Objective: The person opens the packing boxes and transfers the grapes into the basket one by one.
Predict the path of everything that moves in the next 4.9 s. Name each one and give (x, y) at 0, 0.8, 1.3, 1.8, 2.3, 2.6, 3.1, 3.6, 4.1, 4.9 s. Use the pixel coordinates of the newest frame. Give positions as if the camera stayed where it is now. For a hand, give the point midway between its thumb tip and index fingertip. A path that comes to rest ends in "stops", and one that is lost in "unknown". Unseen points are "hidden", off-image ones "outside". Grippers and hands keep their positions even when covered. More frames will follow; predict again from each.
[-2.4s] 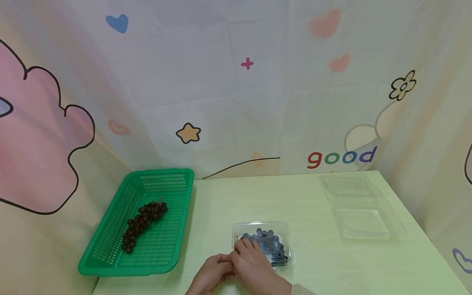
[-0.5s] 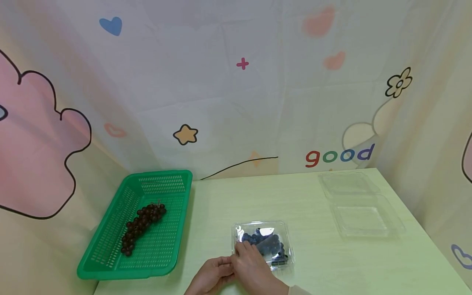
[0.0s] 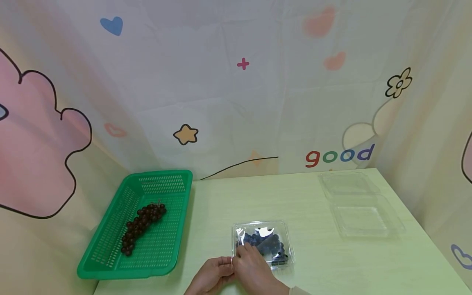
right hand: (239, 257) (239, 256) (240, 257) (240, 257) (240, 255) (240, 255) (240, 253) (240, 249) (241, 251) (250, 248)

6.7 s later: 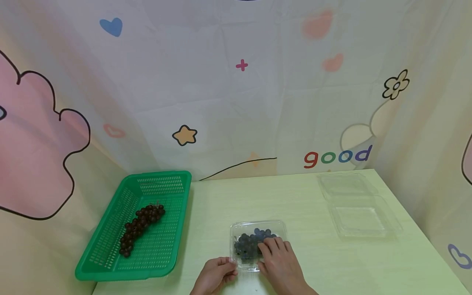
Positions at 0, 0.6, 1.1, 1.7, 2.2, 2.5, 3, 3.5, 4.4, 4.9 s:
right hand: (262, 246) (267, 245) (273, 244) (275, 245) stops

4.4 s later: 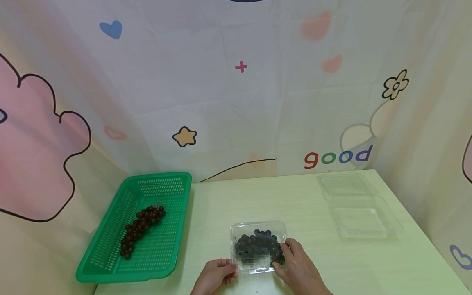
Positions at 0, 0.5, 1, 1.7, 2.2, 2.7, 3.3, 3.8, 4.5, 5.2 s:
right hand: (277, 248) (277, 247) (279, 245) (281, 242) (280, 242) (282, 238) (283, 232) (283, 225) (282, 215) (281, 206)

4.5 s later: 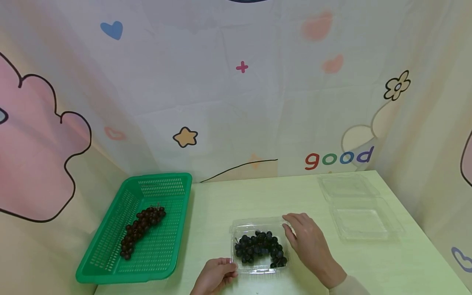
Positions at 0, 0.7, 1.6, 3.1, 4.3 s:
clear plastic clamshell box of dark grapes: (260, 244) (260, 242) (260, 238) stops
right hand: (283, 216) (281, 207) (280, 202) (281, 202) (280, 209)

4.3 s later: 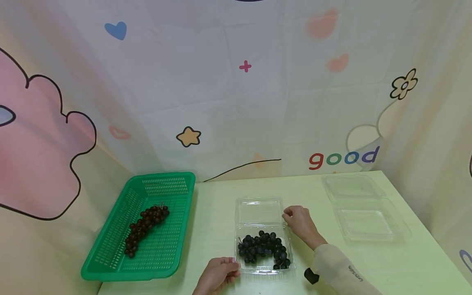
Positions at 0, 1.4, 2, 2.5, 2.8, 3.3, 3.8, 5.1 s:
right hand: (283, 209) (283, 210) (284, 214) (288, 218) (289, 221) (290, 228) (289, 234) (291, 238)

